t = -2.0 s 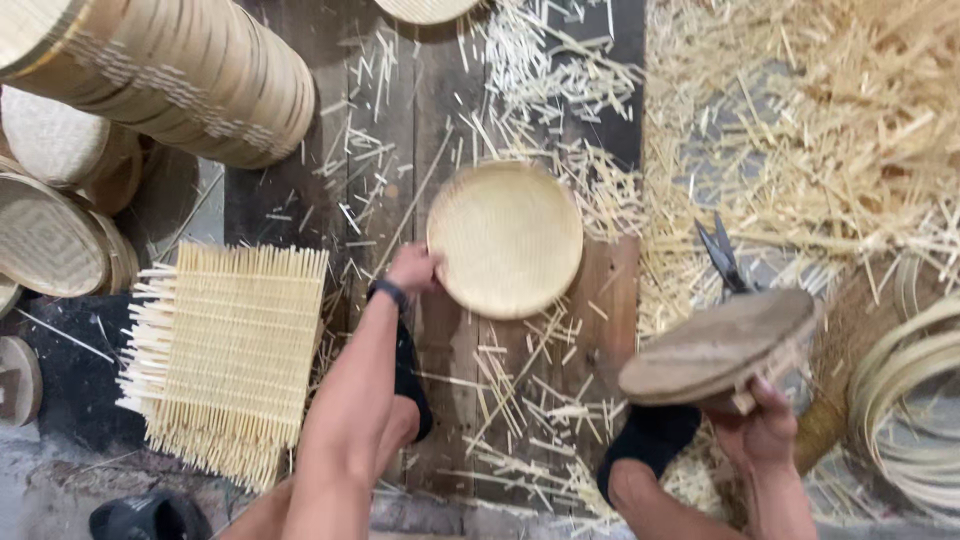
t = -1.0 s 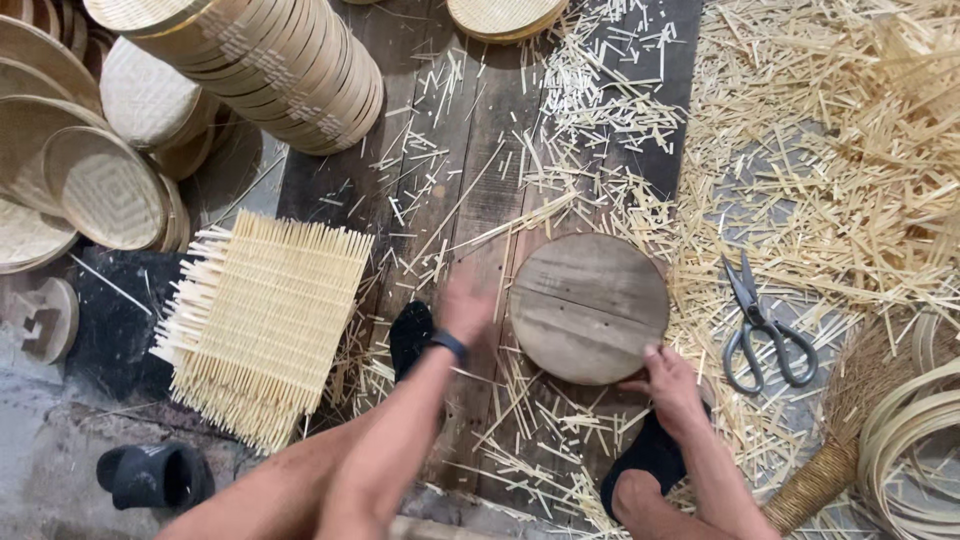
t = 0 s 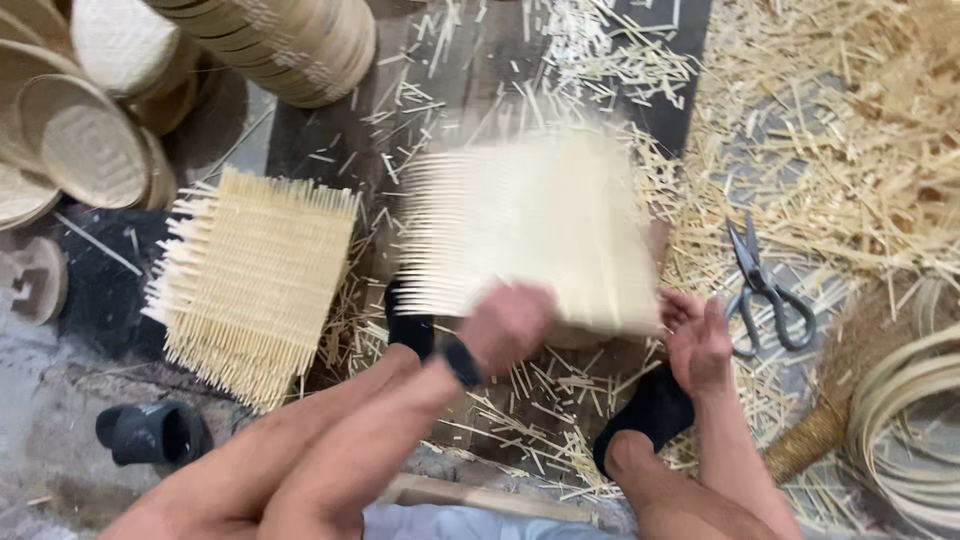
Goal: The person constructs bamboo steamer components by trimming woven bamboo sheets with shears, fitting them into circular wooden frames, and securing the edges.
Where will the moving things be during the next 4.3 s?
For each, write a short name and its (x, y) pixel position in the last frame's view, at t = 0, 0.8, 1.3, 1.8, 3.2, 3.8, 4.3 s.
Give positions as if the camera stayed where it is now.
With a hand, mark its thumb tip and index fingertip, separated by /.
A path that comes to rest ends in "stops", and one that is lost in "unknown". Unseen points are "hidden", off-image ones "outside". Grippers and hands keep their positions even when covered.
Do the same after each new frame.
woven bamboo sheet: (533, 233) (578, 267) (608, 246) (562, 251) (620, 250) stops
thin bamboo hoop: hidden hidden hidden outside (700, 431) (660, 278) (621, 250)
left hand: (540, 310)/(548, 317) (500, 263)/(490, 252) (553, 295)/(519, 272) (539, 331)/(541, 331) (596, 166)/(600, 254) (542, 161)/(551, 191) (506, 166)/(533, 175)
right hand: (709, 298)/(667, 299) (646, 292)/(654, 286) outside outside (618, 245)/(630, 235) (853, 206)/(807, 243) (740, 254)/(745, 246)

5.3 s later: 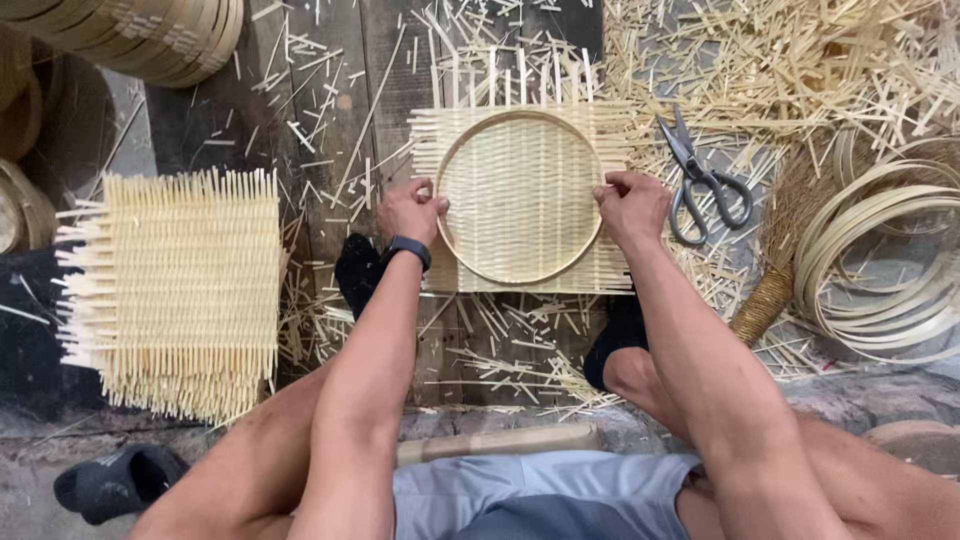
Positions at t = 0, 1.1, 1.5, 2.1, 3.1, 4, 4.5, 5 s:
woven bamboo sheet: (521, 197) (521, 197) (521, 197) (528, 191) (516, 202) (521, 218) (526, 223) (523, 209)
thin bamboo hoop: (519, 197) (520, 205) (515, 209) (531, 207) (516, 212) (520, 223) (526, 224) (520, 201)
left hand: (443, 201)/(430, 181) (441, 198)/(436, 197) (444, 189)/(432, 183) (513, 134)/(508, 126) (503, 123)/(491, 143) (451, 151)/(438, 156) (476, 164)/(457, 178) (501, 258)/(512, 241)
right hand: (600, 190)/(611, 178) (601, 195)/(610, 187) (529, 235)/(558, 173) (481, 291)/(481, 234) (521, 126)/(522, 126) (467, 137)/(497, 147) (539, 105)/(549, 93) (708, 212)/(715, 222)

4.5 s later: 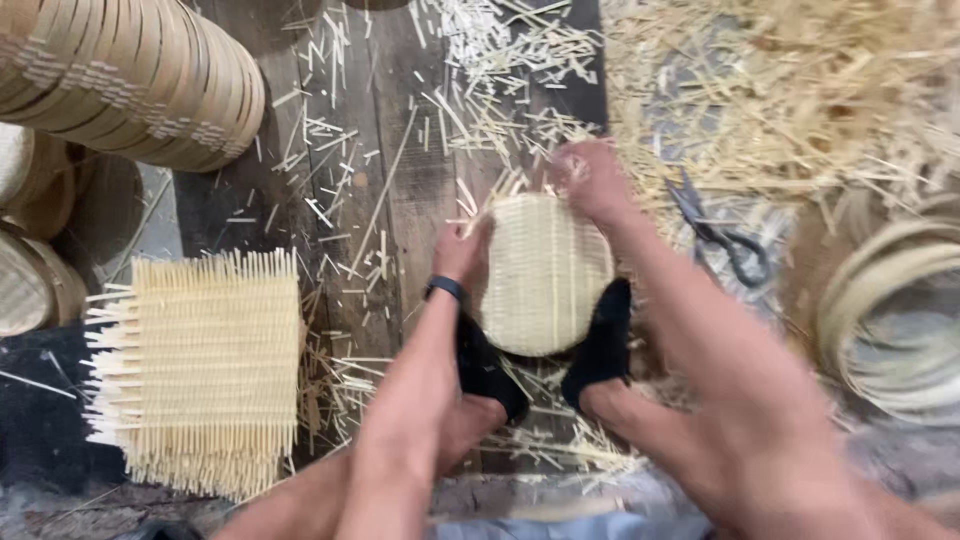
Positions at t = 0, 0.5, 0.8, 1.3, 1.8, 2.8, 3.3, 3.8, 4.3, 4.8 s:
round wooden mold with block handle: hidden (534, 240) (533, 274) (540, 265) (527, 278) (533, 286) (525, 284) (524, 287) (528, 289) (523, 295)
woven bamboo sheet: (543, 273) (538, 261) (591, 248) (535, 193) (524, 208) (525, 217) (513, 217) (512, 218) (512, 220) (503, 226)
thin bamboo hoop: (543, 274) (535, 253) (533, 275) (537, 267) (527, 281) (531, 288) (524, 286) (523, 288) (527, 289) (522, 295)
large metal shears: (713, 237) (713, 237) (704, 238) (713, 253) (611, 266) (628, 250) (638, 243) (614, 248) (599, 240) (629, 257)
left hand: (489, 219)/(473, 230) (517, 313)/(527, 298) (500, 295)/(477, 284) (572, 311)/(539, 226) (578, 294)/(512, 237) (552, 336)/(531, 240) (566, 296)/(485, 244) (553, 321)/(524, 238) (535, 339)/(550, 249) (555, 333)/(513, 244)
right hand: (548, 164)/(557, 150) (736, 256)/(746, 263) (702, 279)/(734, 252) (687, 286)/(701, 287) (593, 294)/(607, 303) (635, 260)/(657, 252) (639, 258)/(670, 242) (622, 258)/(651, 248) (609, 255)/(642, 235) (637, 272)/(671, 255)

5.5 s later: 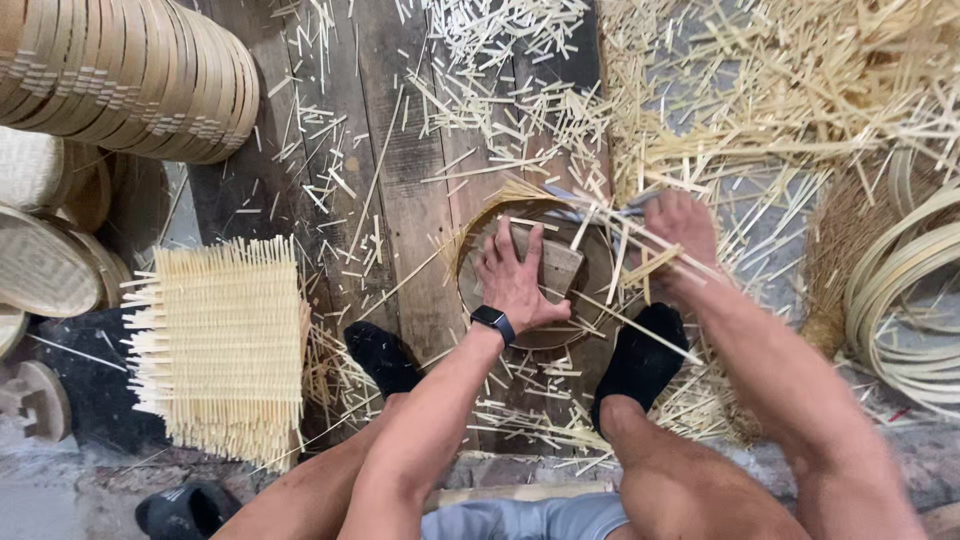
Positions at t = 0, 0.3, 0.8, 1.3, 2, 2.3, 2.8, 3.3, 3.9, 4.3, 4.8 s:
round wooden mold with block handle: (537, 273) (536, 277) (541, 273) (536, 275) (542, 271) (540, 271) (543, 281) (550, 295) (544, 295) (542, 295) (541, 259)
woven bamboo sheet: (518, 195) (518, 202) (534, 197) (546, 196) hidden hidden hidden hidden hidden hidden hidden
thin bamboo hoop: (537, 273) (536, 277) (541, 273) (535, 275) (541, 271) (539, 271) (543, 281) (550, 293) (544, 295) (542, 295) (541, 260)
large metal shears: (615, 220) (622, 229) (628, 227) (634, 233) (625, 224) (652, 227) (669, 221) (745, 214) stops
left hand: (563, 312)/(539, 225) (553, 324)/(553, 234) (583, 285)/(530, 223) (567, 311)/(556, 229) (568, 312)/(535, 218) (558, 319)/(546, 219) (544, 342)/(577, 253) (568, 232)/(558, 217) (532, 203)/(534, 197) (476, 265)/(469, 260) (488, 300)/(497, 297)
right hand: (650, 226)/(660, 212) (644, 251)/(671, 226) (651, 244)/(663, 225) (656, 236)/(669, 240) (651, 221)/(663, 229) (664, 227)/(681, 248) (664, 237)/(686, 228) (612, 278)/(619, 275) (613, 295)/(628, 293) (634, 276)/(639, 269) (598, 300)/(597, 298)

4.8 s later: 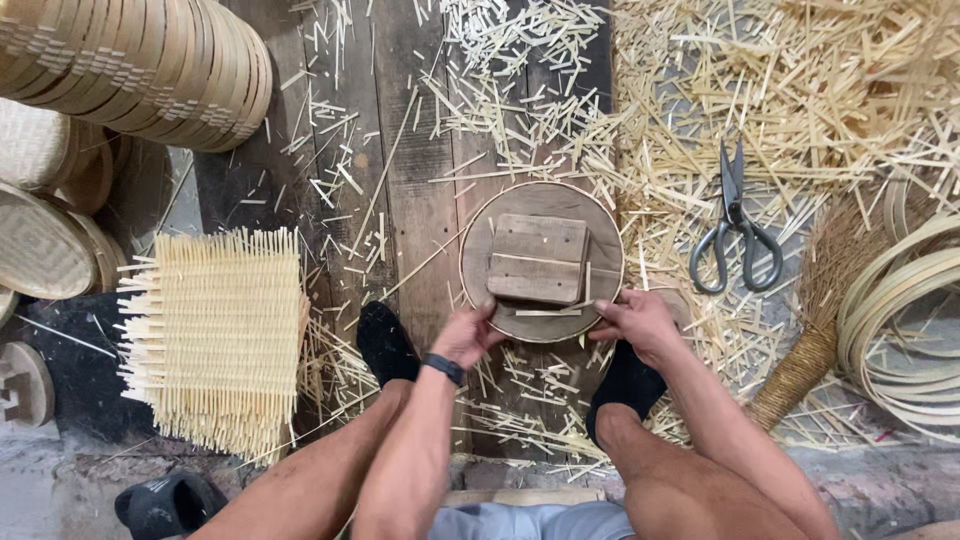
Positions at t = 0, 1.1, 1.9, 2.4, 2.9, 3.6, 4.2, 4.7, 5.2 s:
round wooden mold with block handle: (542, 261) (592, 228) (586, 222) (628, 298) (614, 302) (546, 249) (547, 248) hidden hidden
woven bamboo sheet: hidden (579, 208) (575, 174) (492, 199) outside stops
thin bamboo hoop: (542, 261) (581, 217) (576, 197) (492, 199) outside stops
woven bamboo sheet: (222, 333) (222, 333) (222, 333) (222, 333) (222, 333) (222, 333) (287, 255) (539, 246) (546, 245)
left hand: (487, 300)/(497, 297) (530, 270)/(530, 227) (525, 207)/(529, 183) (423, 206)/(420, 201) (509, 145)/(507, 164) (338, 287)/(300, 271) (335, 271)/(342, 249) (483, 272)/(465, 249) (469, 249)/(457, 240)
right hand: (597, 302)/(595, 301) (569, 270)/(635, 200) (554, 279)/(635, 198) (660, 340)/(689, 253) (656, 336)/(669, 251) (614, 283)/(602, 288) (657, 260)/(643, 259) (624, 258)/(639, 243) (622, 262)/(633, 248)

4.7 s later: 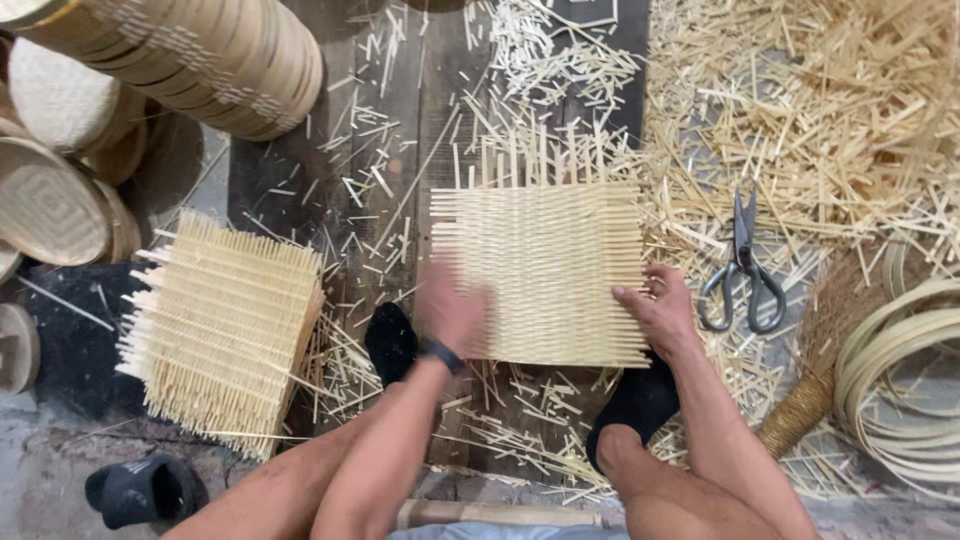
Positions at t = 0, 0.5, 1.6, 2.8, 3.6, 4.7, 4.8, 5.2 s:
woven bamboo sheet: (543, 273) (548, 273) (524, 263) (583, 249) stops
thin bamboo hoop: hidden hidden outside (654, 444) (594, 193) (580, 232) (581, 225) (587, 238)
left hand: (486, 292)/(472, 268) (475, 268)/(462, 260) (518, 345)/(522, 344) (571, 286)/(609, 335) (461, 232)/(478, 238) (462, 214)/(483, 225) (460, 213)/(486, 210) (505, 229)/(498, 222)
right hand: (620, 293)/(634, 280) (618, 296)/(629, 284) outside (626, 322)/(620, 305) (766, 201)/(733, 212) (712, 226)/(687, 225) (708, 229)/(700, 210) (672, 239)/(680, 216)

